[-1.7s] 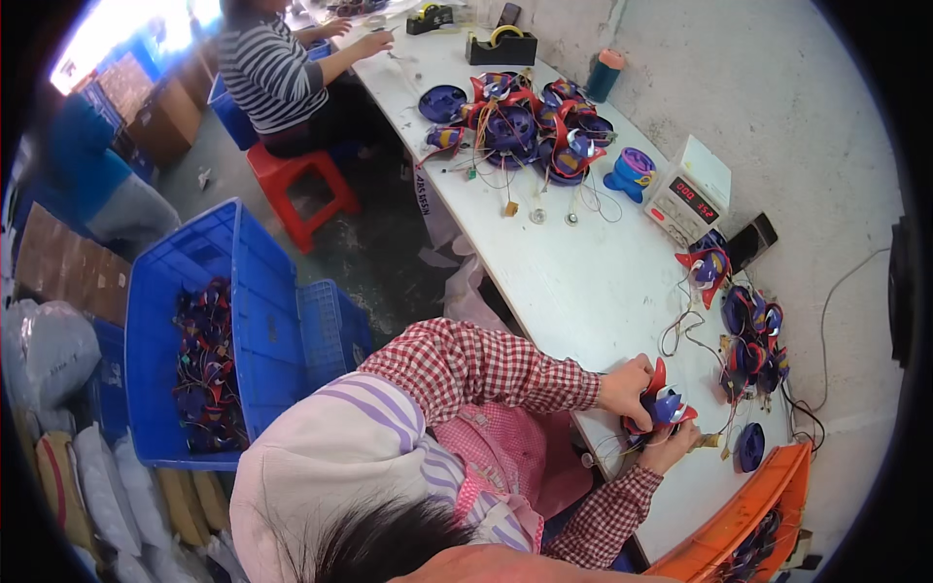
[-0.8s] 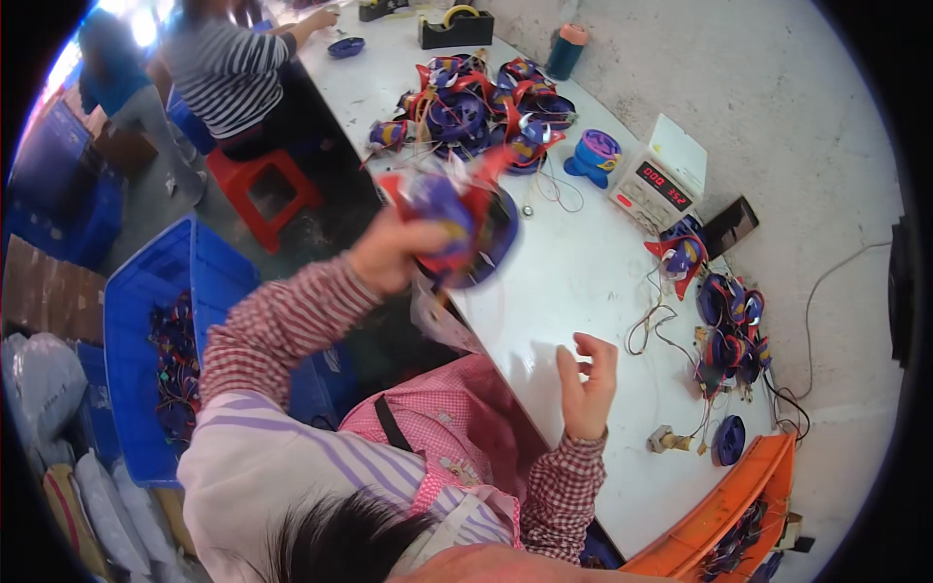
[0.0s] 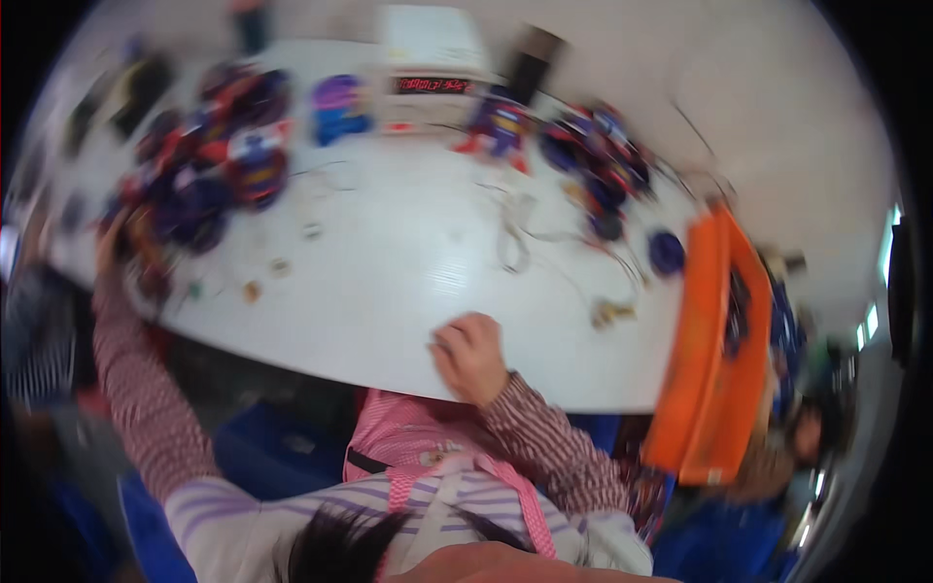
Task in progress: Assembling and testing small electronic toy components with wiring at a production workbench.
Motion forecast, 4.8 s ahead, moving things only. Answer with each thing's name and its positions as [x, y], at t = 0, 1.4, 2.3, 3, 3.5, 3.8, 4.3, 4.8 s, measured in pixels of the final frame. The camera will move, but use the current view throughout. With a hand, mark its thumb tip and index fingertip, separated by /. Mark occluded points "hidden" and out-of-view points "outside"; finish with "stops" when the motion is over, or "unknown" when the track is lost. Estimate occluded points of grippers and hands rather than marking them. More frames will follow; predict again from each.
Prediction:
purple horned toy head with red collar: [601, 192] [606, 196] [738, 183] [771, 252] [736, 299] [427, 398] [334, 335] [303, 330]
round blue toy base: [666, 254] [654, 246] [778, 299] [787, 359] [788, 407] [593, 412] [560, 393] [549, 345]
left hand: [123, 213]/[127, 212] [598, 235]/[610, 208] [757, 199]/[754, 178] [760, 274]/[784, 248] [806, 294]/[823, 247] [383, 384]/[443, 335] [304, 339]/[329, 296] [279, 328]/[298, 285]
right hand: [440, 347]/[440, 336] [670, 262]/[666, 264] [775, 325]/[773, 321] [775, 377]/[775, 372] [769, 435]/[774, 418] [615, 429]/[613, 405] [584, 408]/[580, 396] [566, 362]/[563, 357]

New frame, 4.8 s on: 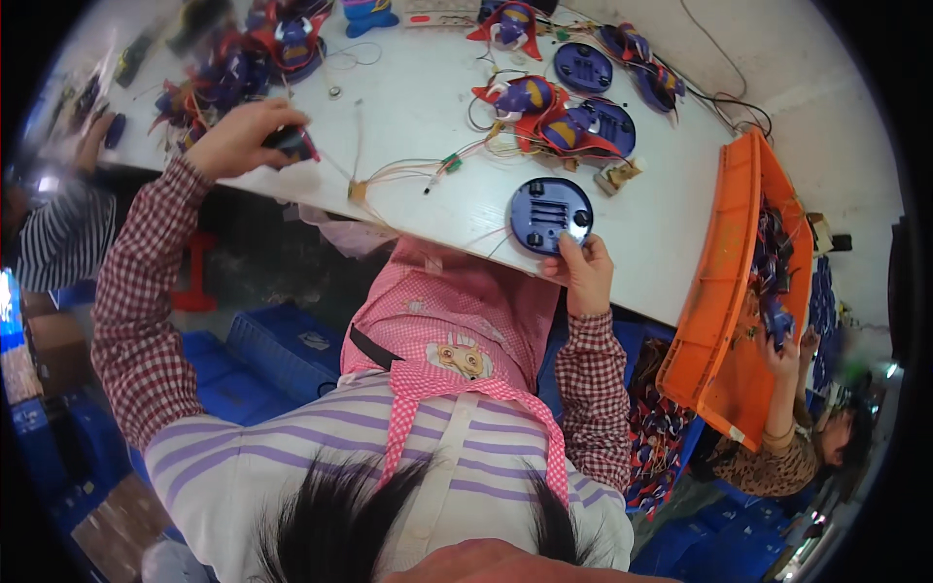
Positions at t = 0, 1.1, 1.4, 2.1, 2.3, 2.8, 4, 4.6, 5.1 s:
purple horned toy head with red collar: [290, 143] [294, 124] stops
round blue toy base: [551, 216] [550, 190] stops
purple horned toy head with red collar: [569, 131] [569, 131] [569, 131] [569, 131] [569, 131] [569, 131] [569, 131] [569, 131] [530, 127]
small green circuit board with wires: [452, 163] hidden hidden [469, 194] hidden hidden hidden [459, 190] [442, 182]
left hand: [275, 156]/[299, 118] [402, 167]/[412, 157] [409, 169]/[414, 160] [406, 152]/[409, 155] [407, 152]/[412, 155] [400, 152]/[410, 151] [419, 183]/[418, 189] [397, 193]/[388, 188] [400, 198]/[393, 179]
right hand: [568, 236]/[568, 236] [436, 163]/[439, 159] [436, 161]/[441, 163] [428, 154]/[432, 158] [426, 155]/[427, 154] [426, 159]/[425, 157] [427, 171]/[426, 173] [481, 169]/[483, 174] [517, 148]/[519, 121]

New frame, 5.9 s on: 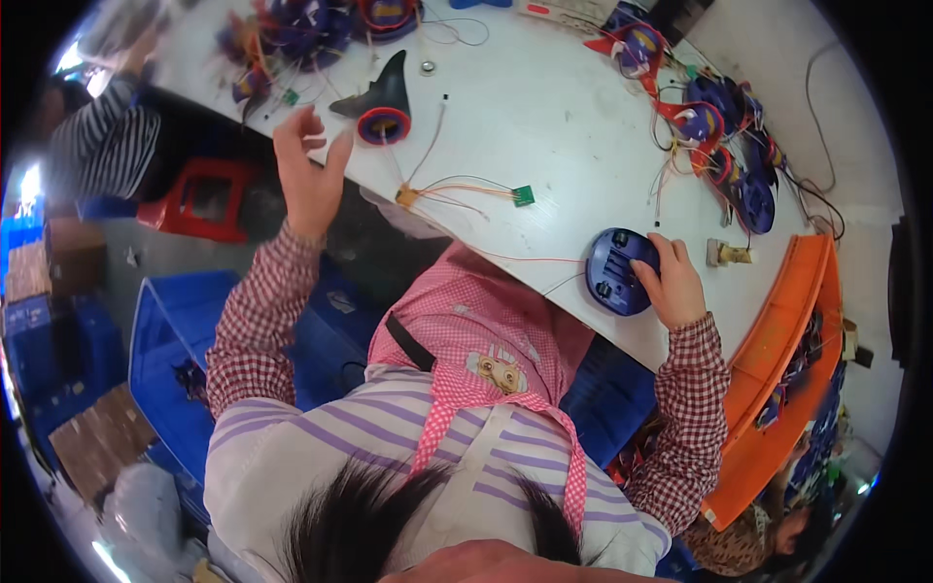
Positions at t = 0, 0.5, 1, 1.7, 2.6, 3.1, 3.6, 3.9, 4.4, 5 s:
purple horned toy head with red collar: [380, 109] [401, 100] [445, 111] [487, 110] stops
round blue toy base: [624, 271] [630, 268] [618, 246] [618, 246] [641, 255] [643, 257] [644, 258] [644, 258] [633, 264] [633, 264]
wired test probe with beige handle: [727, 254] [727, 254] [727, 254] [687, 244] [663, 264] [664, 265] [653, 271] [656, 262] [643, 270] [636, 266]
purple horned toy head with red collar: [697, 122] [697, 122] [697, 122] [697, 122] [697, 122] [697, 122] [697, 122] [697, 122] [704, 150] [687, 147]
left hand: [362, 143]/[329, 110] [421, 114]/[393, 63] [461, 130]/[442, 87] [425, 149]/[402, 120] [622, 225]/[622, 213] [620, 228]/[622, 216] [617, 230]/[619, 219] [618, 227]/[620, 217] [681, 160]/[669, 111] [675, 127]/[659, 97]
right hand: [638, 264]/[648, 234] [644, 232]/[635, 220] [732, 264]/[750, 262] [697, 237]/[694, 235] [652, 259]/[671, 257] [651, 261]/[670, 256] [641, 265]/[658, 259] [640, 262]/[655, 258] [628, 267]/[646, 264] [623, 260]/[640, 262]

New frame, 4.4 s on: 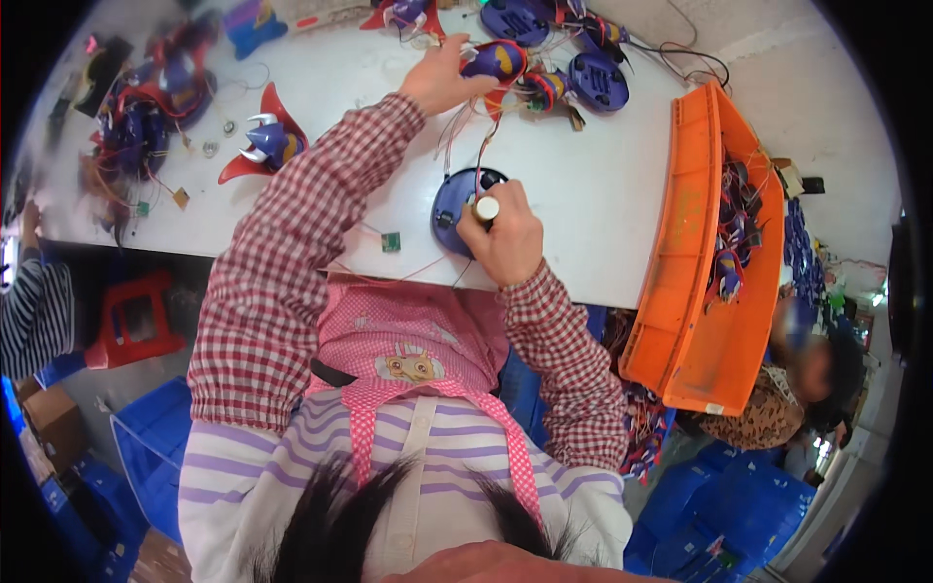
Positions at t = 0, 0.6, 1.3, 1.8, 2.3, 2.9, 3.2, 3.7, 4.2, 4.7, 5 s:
wired test probe with beige handle: [484, 210] [474, 210] [462, 221] [465, 222] [478, 199] stops
purple horned toy head with red collar: [496, 61] [498, 69] [477, 58] [528, 34] [519, 63] stops
small green circuit board with wires: [391, 242] [391, 242] [391, 242] [391, 242] [386, 241] [381, 241] [373, 247] [358, 258] [356, 272] [354, 262] [351, 258]
left hand: [488, 84]/[459, 44] [476, 56]/[451, 37] [457, 83]/[473, 38] [517, 58]/[524, 29] [387, 245]/[385, 227] [296, 305]/[288, 296] [317, 311]/[308, 294] [355, 264]/[365, 261] [364, 280]/[364, 273] [284, 232]/[274, 208] [284, 219]/[281, 207]
right hand: [470, 214]/[485, 203] [459, 210]/[476, 204] [449, 220]/[465, 209] [450, 219]/[467, 207] [465, 210]/[483, 191] [400, 248]/[389, 226] [395, 235]/[389, 215] [382, 252]/[374, 247] [373, 270]/[365, 256] [371, 253]/[362, 243] [367, 248]/[358, 240]

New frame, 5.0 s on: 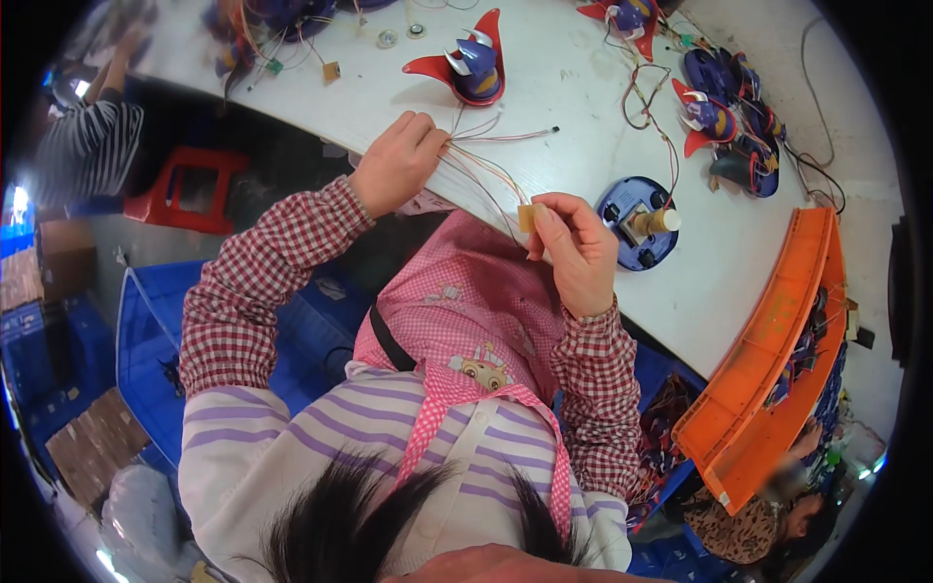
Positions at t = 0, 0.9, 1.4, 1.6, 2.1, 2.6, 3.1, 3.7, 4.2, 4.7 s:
purple horned toy head with red collar: [472, 69] [472, 69] [472, 69] [472, 69] [519, 63] [528, 70] stops
small green circuit board with wires: [526, 217] [528, 217] [528, 218] [525, 214] [524, 217] [527, 220] [519, 199] [498, 207] [494, 238] [490, 222]
left hand: [443, 146]/[445, 134] [443, 143]/[446, 131] [448, 135]/[450, 132] [448, 134]/[449, 115] [490, 46]/[487, 52] [427, 212]/[416, 182] [500, 211]/[506, 220] [493, 217]/[489, 226] [494, 243]/[488, 252] [482, 232]/[483, 232]

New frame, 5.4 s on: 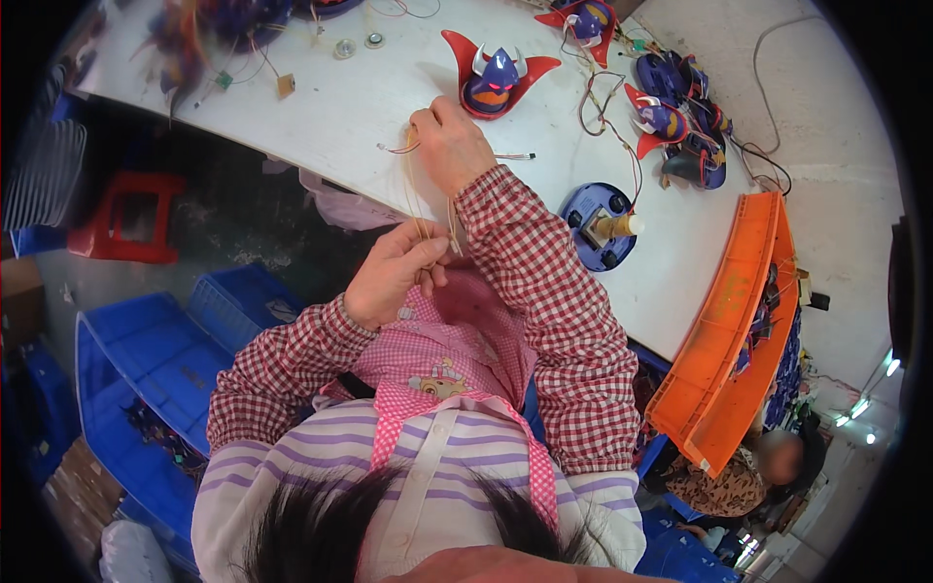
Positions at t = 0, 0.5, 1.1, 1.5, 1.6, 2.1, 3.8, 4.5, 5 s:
wired test probe with beige handle: [614, 227] [614, 227] [614, 227] [614, 227] [614, 227] [614, 227] [610, 215] [622, 233] [665, 216]
small green circuit board with wires: [449, 248] [467, 239] [475, 227] [462, 237] [462, 241] [466, 251] [496, 215] [496, 215] hidden
left hand: [440, 244]/[449, 237] [434, 247]/[447, 231] [441, 250]/[453, 241] [448, 231]/[452, 237] [449, 233]/[451, 241] [460, 243]/[456, 251] [505, 255]/[505, 196] [584, 257]/[596, 177] [524, 254]/[540, 196]
right hand: [423, 130]/[416, 115] [506, 222]/[505, 191] [479, 239]/[484, 222] [475, 260]/[481, 241] [481, 261]/[486, 244] [480, 268]/[482, 254] [595, 221]/[621, 203] [607, 228]/[624, 220] [665, 208]/[673, 207]

